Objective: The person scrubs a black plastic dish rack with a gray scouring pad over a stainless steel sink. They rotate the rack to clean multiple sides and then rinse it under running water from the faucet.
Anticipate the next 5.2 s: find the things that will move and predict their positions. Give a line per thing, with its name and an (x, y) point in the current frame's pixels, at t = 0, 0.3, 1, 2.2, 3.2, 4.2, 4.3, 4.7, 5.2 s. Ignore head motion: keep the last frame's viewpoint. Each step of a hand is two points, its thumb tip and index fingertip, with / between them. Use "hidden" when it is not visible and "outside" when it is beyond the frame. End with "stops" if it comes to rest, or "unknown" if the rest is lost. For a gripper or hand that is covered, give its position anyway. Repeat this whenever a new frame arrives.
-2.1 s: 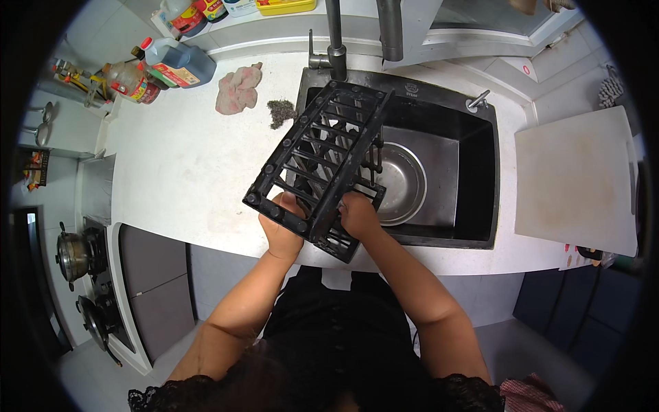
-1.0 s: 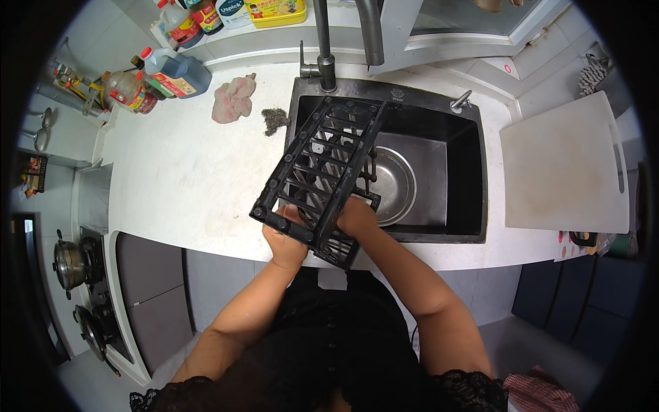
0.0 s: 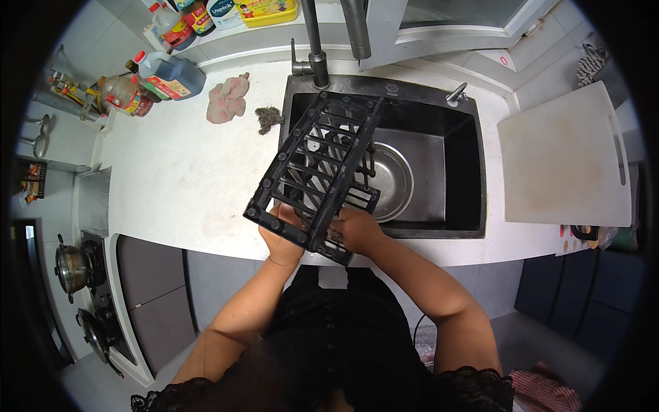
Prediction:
black dish rack with metal rods: (319, 173) (321, 175) (324, 171) (299, 155) (281, 144) (287, 133) (289, 136) (294, 147) (299, 163)
gray scouring pad: (335, 233) (333, 237) (333, 236) (367, 202) (362, 190) (386, 183) (392, 183) (343, 206) (342, 218)
left hand: (288, 204)/(296, 219) (290, 202)/(295, 219) (293, 194)/(296, 208) (270, 167)/(284, 180) (306, 173)/(298, 175) (288, 154)/(281, 157) (281, 156)/(275, 157) (280, 172)/(281, 177) (281, 181)/(286, 187)
right hand: (337, 230)/(332, 226) (338, 230)/(333, 226) (331, 232)/(328, 229) (374, 209)/(368, 198) (353, 188)/(356, 188) (373, 186)/(379, 183) (380, 184)/(386, 182) (351, 220)/(349, 211) (344, 227)/(344, 224)

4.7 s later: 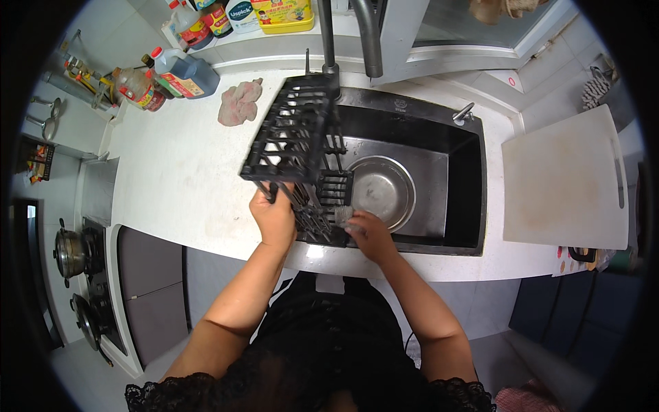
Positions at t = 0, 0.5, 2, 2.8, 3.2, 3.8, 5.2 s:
black dish rack with metal rods: (301, 157) (304, 172) (306, 175) (306, 168) (302, 152) (274, 137) (309, 155)
gray scouring pad: (344, 216) (342, 228) (346, 218) (350, 211) (362, 171) (327, 206) (373, 175)
left hand: (286, 180)/(287, 184) (286, 189)/(290, 194) (297, 200)/(290, 211) (291, 189)/(293, 195) (288, 191)/(282, 190) (259, 169)/(259, 174) (331, 187)/(326, 182)
right hand: (351, 230)/(350, 222) (343, 237)/(344, 233) (349, 236)/(345, 233) (358, 234)/(353, 227) (360, 201)/(353, 189) (340, 222)/(326, 213) (377, 185)/(380, 185)

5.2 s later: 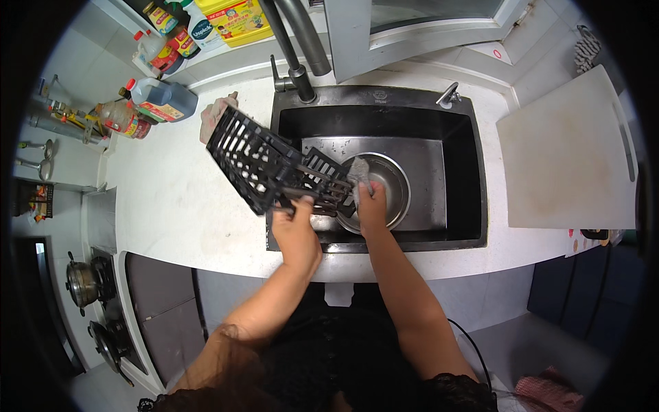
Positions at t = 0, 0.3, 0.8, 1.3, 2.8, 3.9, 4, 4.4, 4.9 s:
black dish rack with metal rods: (278, 168) (282, 189) (283, 178) (284, 174) (322, 198) (301, 200) (303, 203) (300, 197) (307, 213)
gray scouring pad: (358, 174) (382, 174) (376, 178) (362, 180) (407, 153) (430, 158) (414, 164) (400, 170) (405, 155)
left hand: (305, 197)/(300, 193) (322, 219)/(312, 216) (316, 212)/(307, 208) (312, 229)/(300, 221) (274, 245)/(272, 205) (254, 244)/(248, 216) (256, 245)/(249, 221) (255, 246)/(250, 219) (253, 249)/(250, 225)
right hand: (364, 184)/(368, 183) (380, 176)/(383, 180) (372, 183)/(378, 187) (360, 186)/(366, 180) (410, 150)/(406, 156) (421, 159)/(416, 155) (404, 160)/(402, 157) (394, 164)/(398, 155) (393, 157)/(395, 151)

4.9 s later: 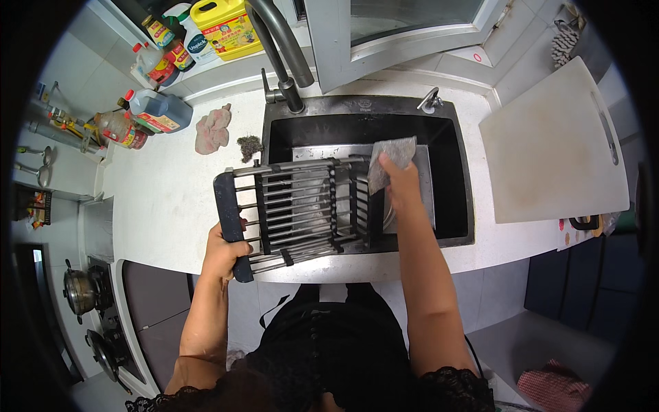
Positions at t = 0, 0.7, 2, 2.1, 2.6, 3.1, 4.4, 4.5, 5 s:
black dish rack with metal rods: (299, 214) (287, 199) (305, 194) (305, 199) (299, 207) (278, 186) (296, 198) (301, 201) (321, 210)
gray scouring pad: (391, 158) (375, 179) (387, 165) (386, 164) (387, 172) (349, 177) (331, 186) (321, 181) (329, 178)
left hand: (248, 248)/(245, 226) (241, 238)/(239, 220) (262, 221)/(274, 222) (264, 222)/(278, 223) (261, 226)/(272, 224) (262, 228)/(253, 214) (273, 232)/(268, 218) (278, 234)/(272, 221) (306, 239)/(289, 212)
right hand: (379, 160)/(382, 155) (367, 176)/(372, 167) (376, 164)/(380, 156) (375, 163)/(381, 155) (378, 171)/(385, 162) (351, 181)/(360, 163) (343, 178)/(338, 171) (336, 174)/(338, 165) (326, 170)/(326, 161)

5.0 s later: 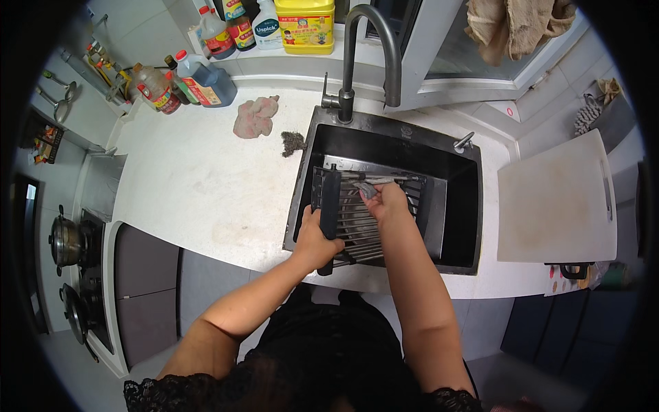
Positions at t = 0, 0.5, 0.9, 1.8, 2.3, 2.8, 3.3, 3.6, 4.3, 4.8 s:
black dish rack with metal rods: (360, 218) (343, 200) (344, 199) (340, 191) (346, 202) (344, 201) (348, 204) (352, 205) (348, 206) (340, 204)
gray scouring pad: (367, 191) (401, 215) (396, 215) (384, 217) (388, 199) (384, 203) (381, 180) (372, 188) (384, 188) (380, 188)
left hand: (341, 242)/(329, 213) (324, 214)/(318, 202) (329, 216)/(320, 200) (330, 215)/(318, 203) (331, 219)/(323, 209) (328, 219)/(318, 211) (334, 223)/(325, 214) (343, 226)/(334, 215) (334, 223)/(324, 214) (325, 224)/(313, 213)
right hand: (366, 183)/(366, 175) (406, 212)/(405, 211) (381, 217)/(382, 215) (386, 221)/(387, 215) (388, 205)/(389, 199) (382, 216)/(383, 216) (383, 191)/(386, 180) (382, 192)/(385, 187) (384, 187)/(389, 192) (378, 185)/(385, 186)

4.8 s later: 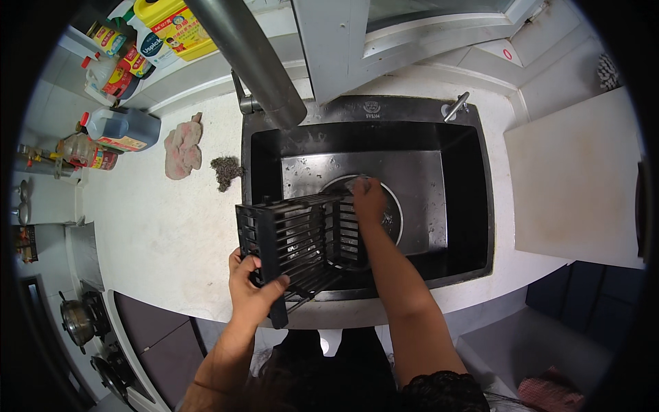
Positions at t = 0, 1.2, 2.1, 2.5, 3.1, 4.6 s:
black dish rack with metal rods: (299, 247) (283, 244) (309, 282) (310, 269) (308, 265) (317, 279)
gray scouring pad: (357, 185) (372, 173) (362, 210) (383, 208) (370, 201) (365, 206)
left hand: (285, 280)/(266, 270) (270, 320)/(248, 302) (283, 342)/(273, 327) (267, 331)/(261, 315) (271, 325)/(265, 313) (287, 334)/(275, 322)
right hand: (354, 182)/(364, 181) (379, 171)/(373, 165) (359, 228)/(368, 216) (376, 212)/(376, 203) (367, 204)/(367, 198) (360, 206)/(360, 206)

